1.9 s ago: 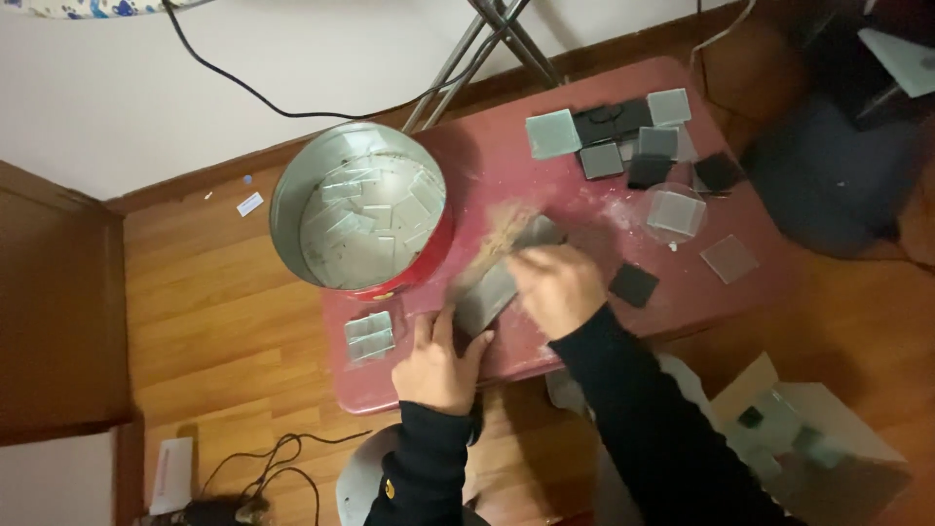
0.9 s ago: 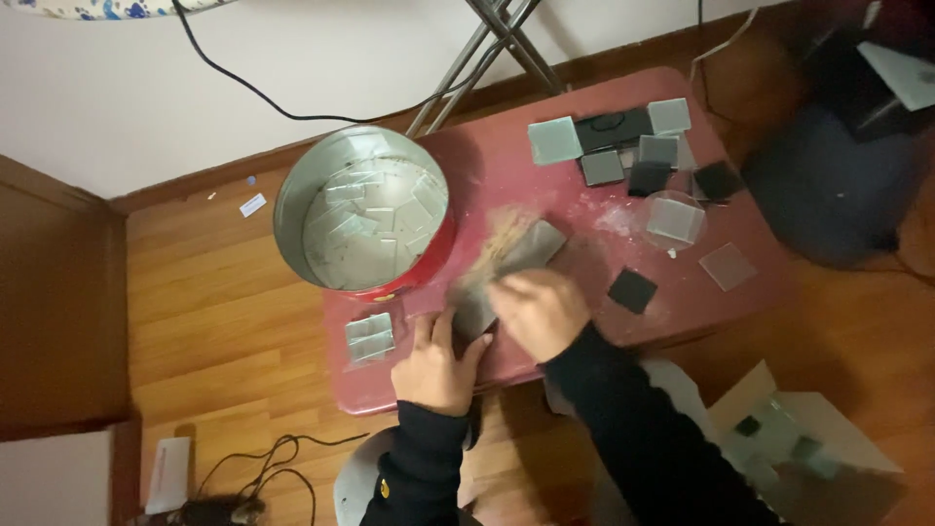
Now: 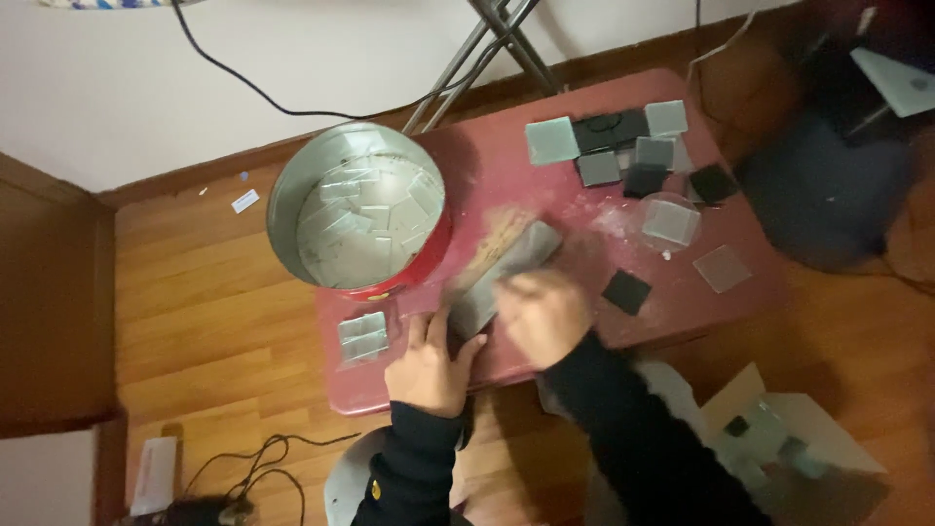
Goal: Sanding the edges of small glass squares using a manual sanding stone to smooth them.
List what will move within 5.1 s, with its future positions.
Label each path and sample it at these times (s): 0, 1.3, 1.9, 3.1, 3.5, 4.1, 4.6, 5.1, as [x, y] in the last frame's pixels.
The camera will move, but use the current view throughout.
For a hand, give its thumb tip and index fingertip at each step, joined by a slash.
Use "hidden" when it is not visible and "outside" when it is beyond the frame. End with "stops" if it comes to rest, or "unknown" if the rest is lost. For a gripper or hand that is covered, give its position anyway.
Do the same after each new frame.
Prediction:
small clear glass square: [501, 283] [520, 255] [505, 272] [503, 284] [508, 284] [533, 248] [537, 242] [521, 225]
right hand: [503, 298]/[499, 296] [525, 270]/[526, 279] [512, 291]/[515, 296] [500, 296]/[494, 291] [505, 293]/[510, 306] [531, 253]/[539, 245] [549, 250]/[538, 237] [540, 233]/[524, 229]

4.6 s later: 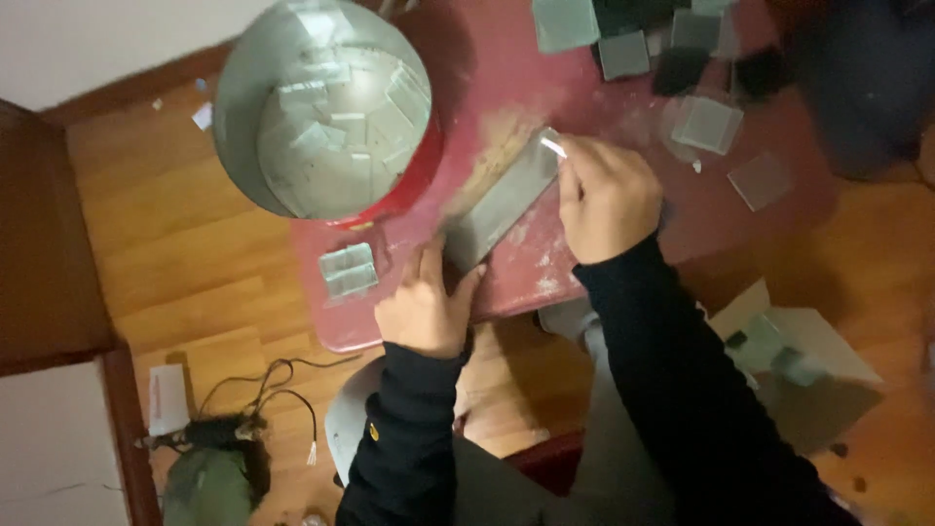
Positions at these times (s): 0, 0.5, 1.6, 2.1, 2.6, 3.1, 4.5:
small clear glass square: [554, 146] [534, 123] [460, 208] [468, 211] [513, 167] [495, 184] [513, 179]
right hand: [568, 157]/[555, 139] [558, 134]/[537, 129] [477, 216]/[455, 205] [476, 219]/[476, 229] [518, 181]/[498, 170] [506, 201]/[481, 187] [514, 196]/[498, 184]

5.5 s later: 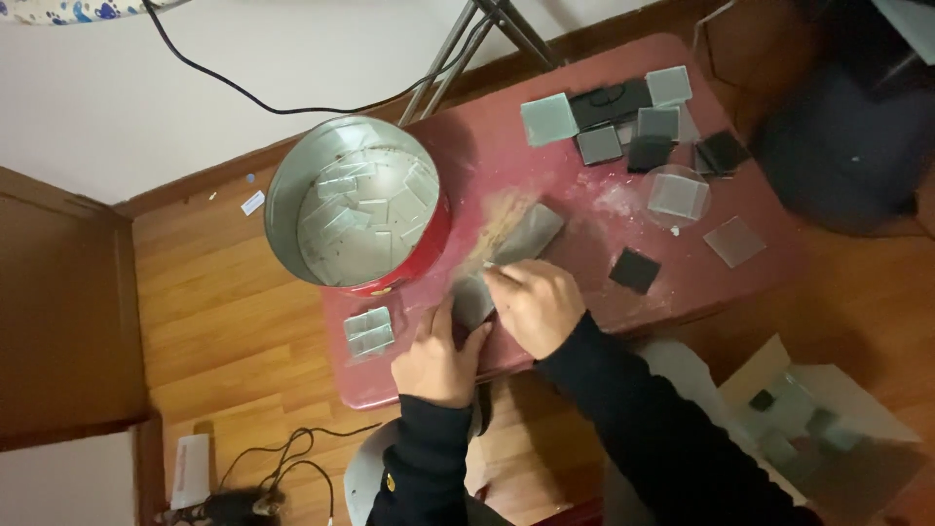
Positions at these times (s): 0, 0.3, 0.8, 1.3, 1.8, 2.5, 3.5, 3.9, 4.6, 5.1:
small clear glass square: [491, 267] [485, 271] [481, 275] [483, 267] [516, 241] [474, 285] [515, 249] [539, 219] [535, 224] [494, 258]
right hand: [498, 279]/[486, 283] [494, 284]/[485, 284] [486, 283]/[479, 288] [502, 279]/[504, 289] [521, 252]/[516, 251] [486, 289]/[475, 287] [506, 255]/[514, 241] [532, 232]/[540, 225] [530, 234]/[537, 227] [484, 270]/[489, 262]

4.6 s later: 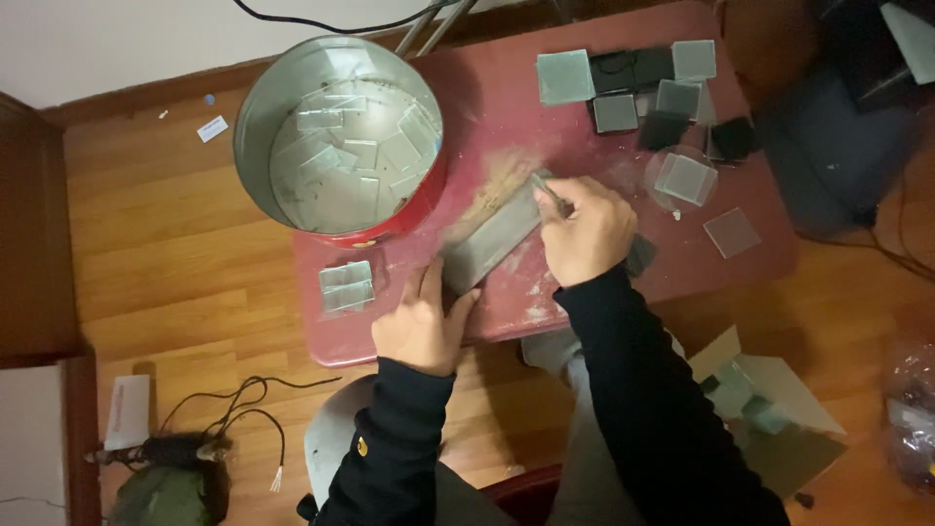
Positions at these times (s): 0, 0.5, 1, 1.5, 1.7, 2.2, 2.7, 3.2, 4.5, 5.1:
small clear glass square: [544, 188] [496, 221] [553, 180] [570, 168] [569, 169] [566, 171] [568, 174] [573, 177] [577, 158] [579, 161]
right hand: [536, 199]/[546, 192] [483, 233]/[490, 225] [543, 188]/[553, 176] [562, 177]/[579, 159] [563, 176]/[582, 157] [562, 178]/[581, 161] [562, 181]/[582, 160] [569, 183]/[600, 152] [579, 185]/[599, 147] [582, 188]/[599, 148]

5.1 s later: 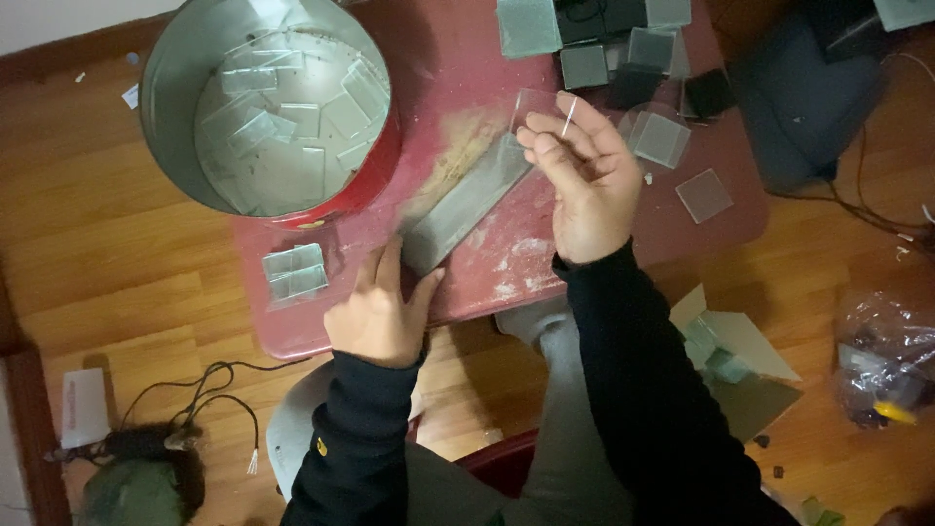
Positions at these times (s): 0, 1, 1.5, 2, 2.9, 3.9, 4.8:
small clear glass square: [542, 117] [432, 220] [428, 233] [437, 216] [430, 235] [416, 230] [501, 160]
left hand: [432, 271]/[390, 237] [439, 262]/[408, 236] [396, 237]/[384, 234] [402, 245]/[384, 232] [363, 243]/[370, 229] [399, 255]/[372, 221] [464, 244]/[418, 214]
right hand: [546, 149]/[565, 101] [446, 229]/[440, 159] [435, 241]/[431, 163] [448, 221]/[443, 154] [439, 243]/[430, 171] [442, 230]/[428, 193] [492, 174]/[499, 172]

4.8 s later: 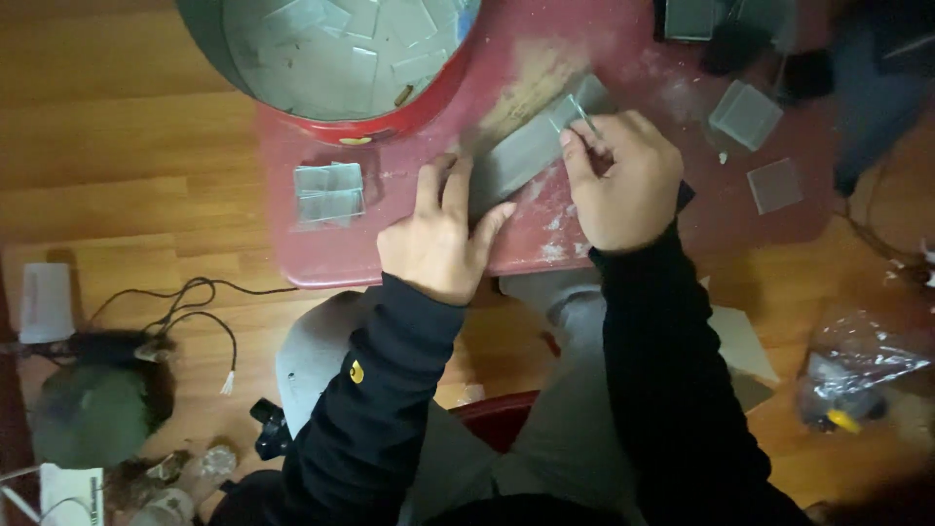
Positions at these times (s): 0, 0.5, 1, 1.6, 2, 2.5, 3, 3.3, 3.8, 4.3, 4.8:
small clear glass square: [576, 120] [579, 131] [577, 111] [582, 111] [596, 132] [611, 95] [599, 98] [590, 96] stops
right hand: [560, 133]/[571, 133] [563, 128]/[583, 141] [560, 116]/[577, 126] [564, 118]/[578, 128] [575, 137]/[594, 146] [604, 110]/[608, 107] [593, 110]/[608, 113] [584, 103]/[598, 112] [589, 101]/[598, 114] [590, 104]/[598, 129] [588, 103]/[601, 136]

